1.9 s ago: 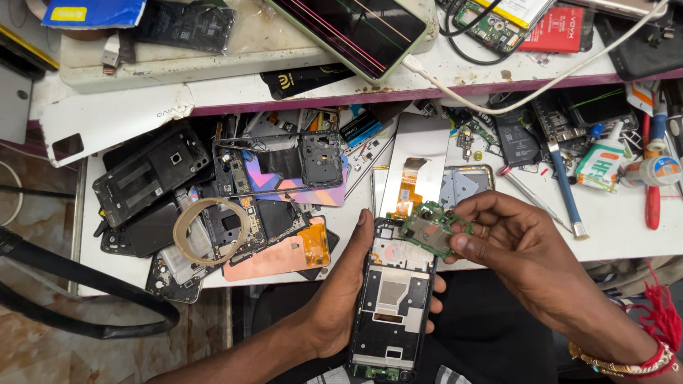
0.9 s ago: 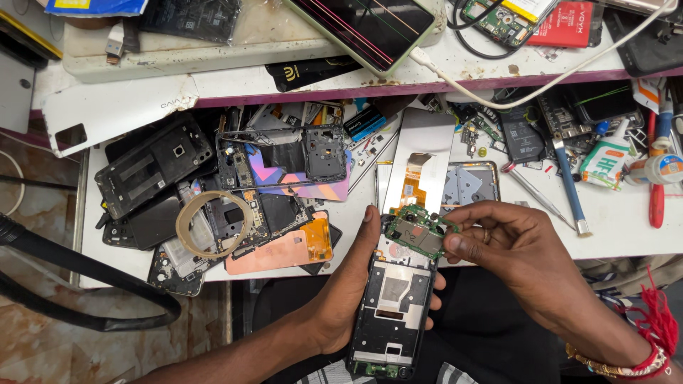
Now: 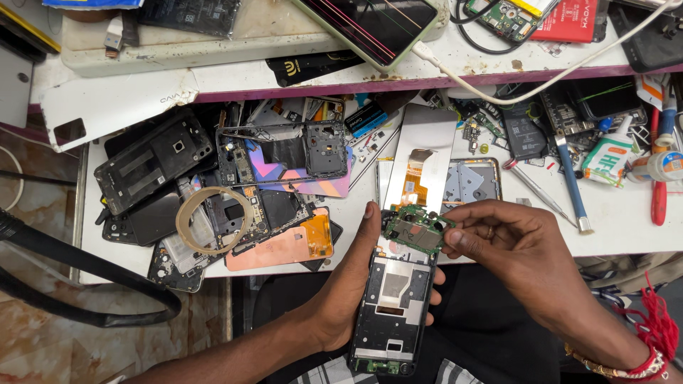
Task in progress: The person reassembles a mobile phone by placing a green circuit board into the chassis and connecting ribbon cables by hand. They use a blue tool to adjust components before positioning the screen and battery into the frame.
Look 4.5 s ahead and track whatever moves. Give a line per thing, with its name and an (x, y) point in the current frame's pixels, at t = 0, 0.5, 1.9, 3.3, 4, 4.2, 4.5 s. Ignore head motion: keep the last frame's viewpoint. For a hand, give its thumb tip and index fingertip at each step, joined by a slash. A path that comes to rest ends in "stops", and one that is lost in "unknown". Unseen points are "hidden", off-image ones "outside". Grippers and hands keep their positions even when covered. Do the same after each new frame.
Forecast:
green circuit board: (416, 229) (414, 236) (412, 242) stops
left hand: (365, 208)/(433, 244) (365, 207)/(431, 244) (369, 210)/(433, 244) (416, 247)/(440, 258) (412, 240)/(444, 249) (412, 243)/(439, 252) (418, 250)/(440, 251)
right hand: (456, 236)/(446, 218) (454, 240)/(443, 224) (451, 246)/(440, 227) (455, 252)/(437, 227) (451, 258)/(434, 228) (455, 259)/(437, 227) (458, 253)/(432, 229)

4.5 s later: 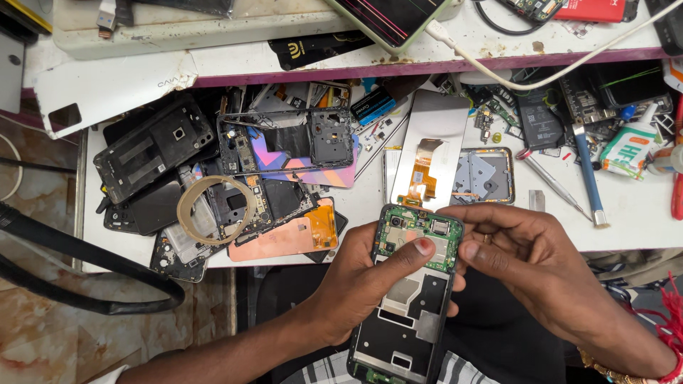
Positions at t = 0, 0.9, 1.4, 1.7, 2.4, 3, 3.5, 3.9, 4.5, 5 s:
green circuit board: (419, 237) (422, 252) (422, 253) (421, 253) (417, 251) (435, 250) (437, 255) (433, 259) (434, 256) (443, 243)
black phone chassis: (407, 299) (414, 292) (413, 279) (413, 279) (410, 287) (428, 288) (429, 288) (429, 268) (427, 288) (433, 297)
left hand: (428, 244)/(450, 244) (434, 261)/(431, 252) (433, 267)/(427, 251) (433, 268)/(424, 251) (427, 262)/(424, 247) (427, 250)/(430, 242) (427, 264)/(418, 258) (432, 272)/(420, 262) (429, 264)/(419, 258) (423, 248)/(434, 245)
right hand: (469, 246)/(441, 221) (457, 271)/(437, 225) (453, 274)/(433, 232) (450, 273)/(432, 233) (446, 273)/(425, 225) (457, 260)/(446, 234) (455, 261)/(443, 243) (459, 259)/(445, 255) (453, 257)/(441, 244) (454, 254)/(444, 230)

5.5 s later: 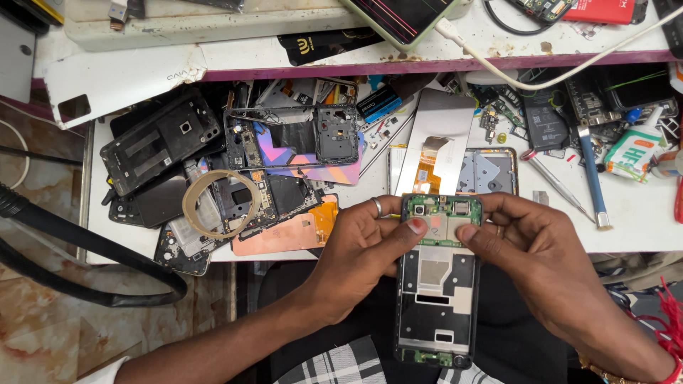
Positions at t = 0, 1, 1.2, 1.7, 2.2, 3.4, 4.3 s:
green circuit board: (442, 220) (449, 197) (485, 212) (508, 245) (504, 257) (489, 254) (496, 264)
black phone chassis: (438, 282) (445, 266) (477, 293) (504, 332) (490, 329) (477, 294) (488, 300)
left hand: (421, 225)/(433, 220) (424, 206)/(430, 194) (462, 236)/(467, 210) (498, 278)/(494, 243) (482, 287)/(486, 258) (477, 276)/(481, 253) (459, 273)/(463, 259)
right hand: (469, 232)/(456, 214) (475, 220)/(464, 212) (514, 232)/(511, 230) (538, 259)/(507, 247) (522, 275)/(493, 266) (493, 272)/(488, 261) (503, 276)/(490, 260)

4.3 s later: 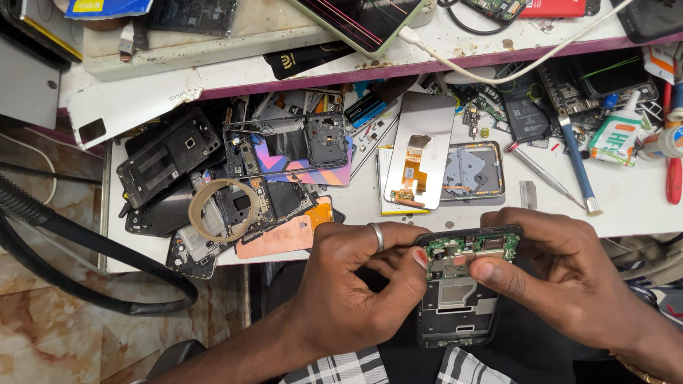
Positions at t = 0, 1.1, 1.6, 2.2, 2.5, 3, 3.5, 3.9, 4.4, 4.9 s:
green circuit board: (467, 254) (459, 254) (454, 253) (452, 252) (457, 243) (460, 242) (469, 238) (468, 243) (458, 248) (458, 249)
black phone chassis: (461, 289) (453, 291) (450, 298) (453, 310) (471, 308) (473, 306) (476, 300) (468, 297) (456, 308) (454, 308)
left hand: (420, 260)/(427, 248) (418, 252)/(415, 246) (416, 252)/(417, 254) (422, 252)/(422, 261) (422, 255)/(432, 244) (428, 260)/(434, 241) (425, 264)/(443, 239) (433, 263)/(435, 246) (423, 255)/(427, 246) (425, 259)/(429, 250)
right hand: (482, 267)/(471, 253) (468, 274)/(461, 255) (471, 272)/(455, 262) (471, 260)/(460, 251) (475, 246)/(462, 243) (474, 246)/(457, 230) (486, 236)/(461, 215) (480, 252)/(472, 232) (491, 259)/(469, 252) (477, 259)/(460, 249)

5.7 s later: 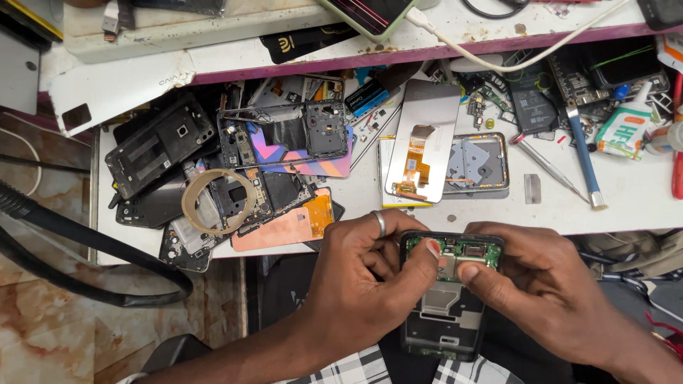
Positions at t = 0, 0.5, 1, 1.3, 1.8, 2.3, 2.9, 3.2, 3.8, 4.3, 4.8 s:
green circuit board: (454, 256) (443, 261) (441, 250) hidden hidden hidden hidden hidden hidden (411, 199) hidden
black phone chassis: (447, 299) (439, 296) (439, 284) (455, 235) (471, 235) (471, 232) (483, 229) (468, 226) (457, 254) (394, 260) (401, 277)
blue-handled brush tool: (584, 156) (584, 156) (584, 156) (584, 156) (584, 156) (584, 156) (584, 156) (584, 156) (584, 156) (584, 156) (587, 139)
left hand: (433, 253)/(431, 256) (441, 258)/(426, 267) (436, 252)/(425, 249) (455, 300)/(442, 275) (478, 343)/(475, 322) (475, 345)/(481, 327) (478, 345)/(488, 333) (465, 341)/(460, 317) (463, 303)/(444, 263) (400, 202)/(404, 193) (413, 209)/(440, 227)
right hand: (468, 273)/(459, 253) (460, 278)/(457, 254) (451, 268)/(452, 241) (490, 285)/(473, 242) (481, 320)/(482, 284) (485, 329)/(492, 281) (508, 332)/(511, 283) (479, 306)/(494, 259) (481, 271)/(483, 239) (544, 174)/(531, 185) (589, 163)/(605, 152)

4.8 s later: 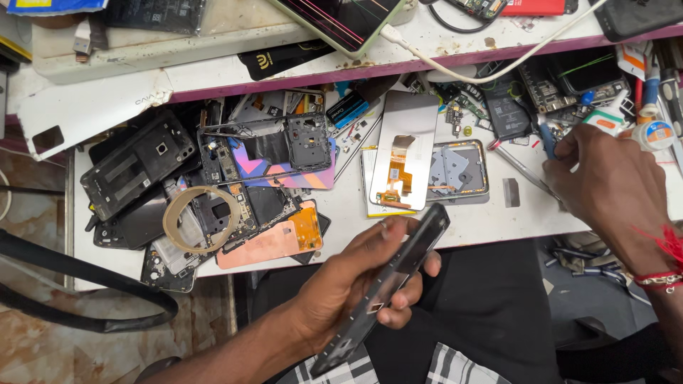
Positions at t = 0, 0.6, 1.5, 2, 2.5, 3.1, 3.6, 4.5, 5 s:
black phone chassis: (384, 288) (396, 273) (396, 278) (391, 279) (402, 298) (399, 288) (393, 280) (399, 228) (400, 226)
blue-handled brush tool: (551, 149) (543, 165) (518, 222) (496, 258) (484, 248) (441, 224) (410, 229) stops
left hand: (393, 222)/(419, 238) (375, 204)/(441, 220) (367, 207)/(433, 219) (377, 208)/(427, 221) (402, 224)/(437, 247) (375, 213)/(445, 224) (390, 225)/(423, 233) (392, 230)/(409, 238) (393, 228)/(411, 238)
right hand: (555, 170)/(568, 160) (554, 161)/(554, 135) (508, 198)/(494, 207) (478, 223)/(481, 213) (525, 221)/(515, 203) (486, 229)/(481, 197) (466, 243)/(458, 214) (455, 248)/(448, 224) (453, 250)/(446, 224)

